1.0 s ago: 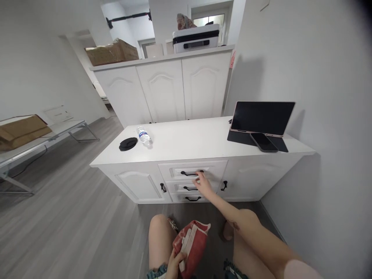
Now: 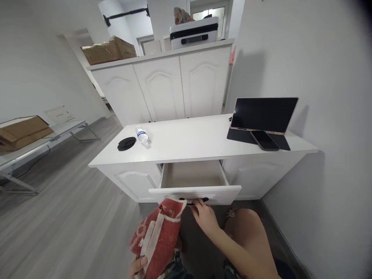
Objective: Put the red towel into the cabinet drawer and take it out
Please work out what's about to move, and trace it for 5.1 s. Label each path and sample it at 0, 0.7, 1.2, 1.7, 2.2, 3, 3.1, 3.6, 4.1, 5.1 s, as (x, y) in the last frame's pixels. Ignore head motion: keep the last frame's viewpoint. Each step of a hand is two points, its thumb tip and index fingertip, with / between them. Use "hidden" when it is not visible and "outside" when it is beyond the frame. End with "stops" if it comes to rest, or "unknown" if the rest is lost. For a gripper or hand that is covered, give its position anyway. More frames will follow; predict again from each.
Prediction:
red towel: (158, 236) (173, 170) (177, 188) (176, 174) (191, 170) (213, 180) (215, 187) (200, 194) (178, 192) (195, 176)
white drawer with black handle: (195, 196) (198, 214) stops
left hand: (144, 251)/(149, 237) (172, 182)/(173, 175) (185, 202)/(182, 188) (181, 190)/(183, 173) (196, 183)/(195, 166) (212, 188)/(215, 180) (212, 196)/(217, 187) (193, 204)/(204, 197) (173, 201)/(181, 191) (196, 184)/(195, 175)
right hand: (193, 206)/(192, 204) (194, 226)/(192, 224) stops

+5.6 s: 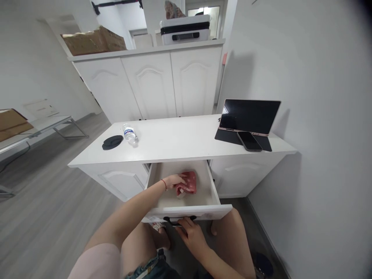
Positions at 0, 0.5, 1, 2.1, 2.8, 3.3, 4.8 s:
red towel: (187, 183) (139, 209) (144, 195) (207, 189) (214, 187) (151, 191) (207, 201)
white drawer with black handle: (181, 215) (179, 214) (179, 203) hidden (179, 202) stops
left hand: (187, 185)/(191, 178) (132, 217)/(132, 198) (144, 205)/(140, 193) (203, 199)/(207, 184) (211, 204)/(219, 192) (156, 204)/(150, 191) (204, 203)/(203, 196)
right hand: (178, 227)/(176, 225) (177, 221)/(176, 219) (177, 208)/(175, 206) unknown

